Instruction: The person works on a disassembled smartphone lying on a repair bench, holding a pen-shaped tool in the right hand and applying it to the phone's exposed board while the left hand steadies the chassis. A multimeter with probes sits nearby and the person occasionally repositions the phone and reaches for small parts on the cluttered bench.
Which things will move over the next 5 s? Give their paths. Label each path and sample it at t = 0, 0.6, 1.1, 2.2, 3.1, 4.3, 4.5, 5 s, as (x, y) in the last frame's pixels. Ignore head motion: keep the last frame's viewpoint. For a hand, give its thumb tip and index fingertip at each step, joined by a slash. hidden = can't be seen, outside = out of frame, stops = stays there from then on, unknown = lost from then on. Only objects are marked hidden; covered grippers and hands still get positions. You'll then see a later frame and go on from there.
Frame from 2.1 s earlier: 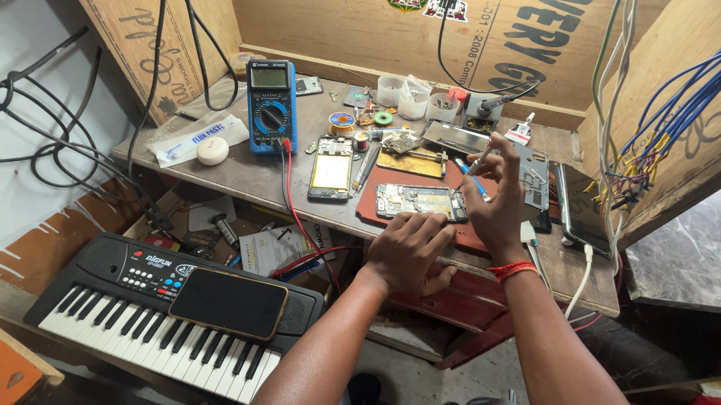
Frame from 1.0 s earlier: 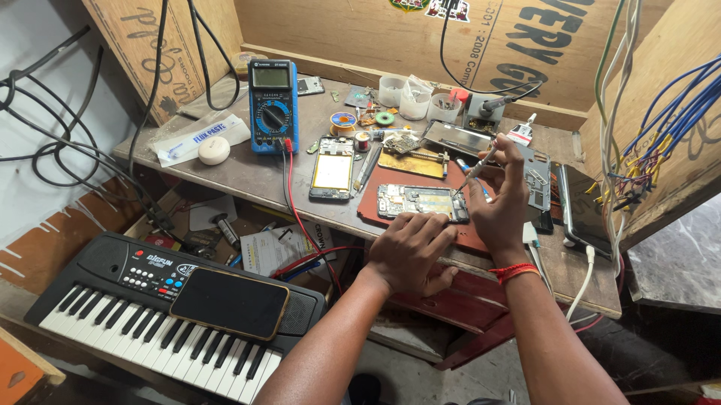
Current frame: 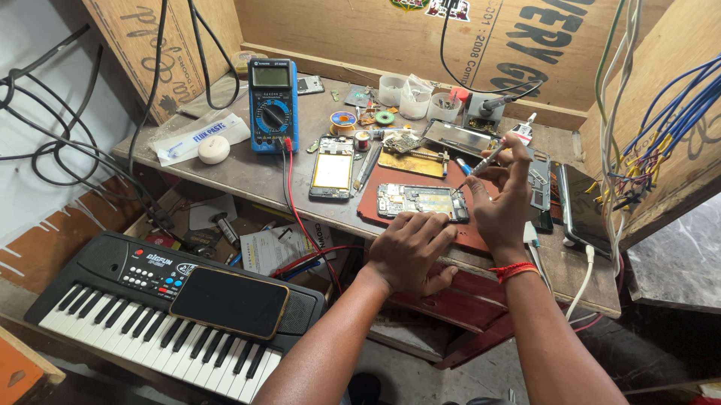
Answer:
right hand: (468, 177)/(504, 136) (469, 175)/(508, 136) (466, 176)/(502, 137) (462, 181)/(493, 136) (472, 177)/(505, 136) (467, 173)/(494, 136) (462, 176)/(488, 140) (474, 170)/(506, 133)

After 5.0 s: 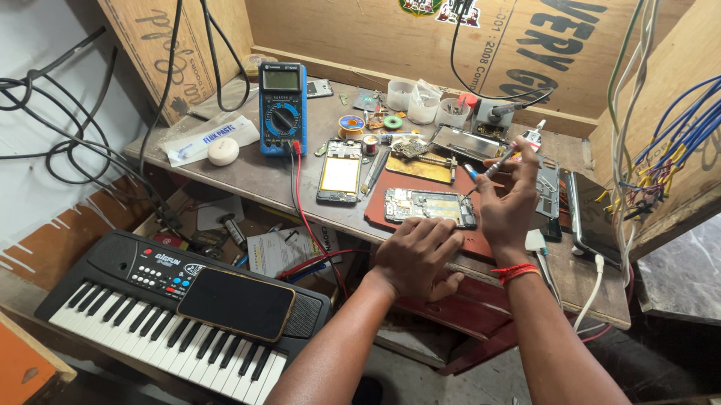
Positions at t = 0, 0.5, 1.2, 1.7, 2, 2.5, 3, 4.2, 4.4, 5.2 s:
slim silver precision screwdriver: (492, 170) (496, 171) (495, 171) (495, 172) (495, 171) (502, 178) (504, 185) (513, 185) stops
right hand: (481, 176)/(514, 139) (490, 177)/(522, 141) (487, 177)/(519, 141) (488, 177)/(519, 142) (488, 177)/(521, 142) (490, 179)/(529, 146) (485, 196)/(519, 158) (500, 185)/(552, 157) (502, 186)/(547, 160) (501, 185)/(543, 156)

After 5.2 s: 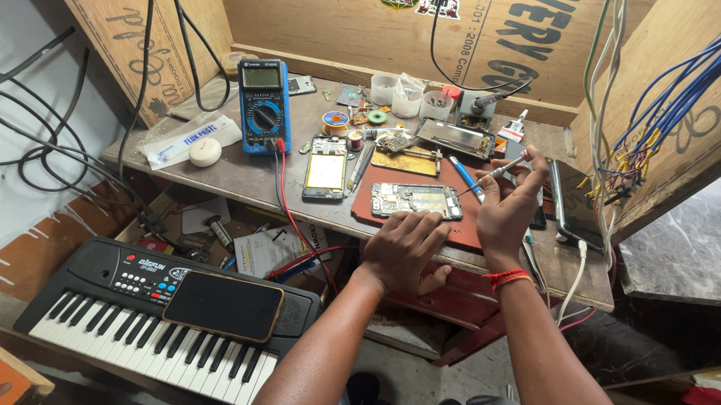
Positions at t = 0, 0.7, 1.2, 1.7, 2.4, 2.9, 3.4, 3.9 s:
slim silver precision screwdriver: (496, 173) (480, 173) (482, 169) (473, 165) (473, 167) (478, 166) (476, 166) (483, 167)
right hand: (486, 176)/(526, 145) (477, 176)/(500, 144) (478, 171)/(500, 138) (462, 177)/(485, 136) (466, 178)/(485, 136) (467, 175)/(495, 134) (467, 180)/(490, 136) (478, 179)/(503, 136)

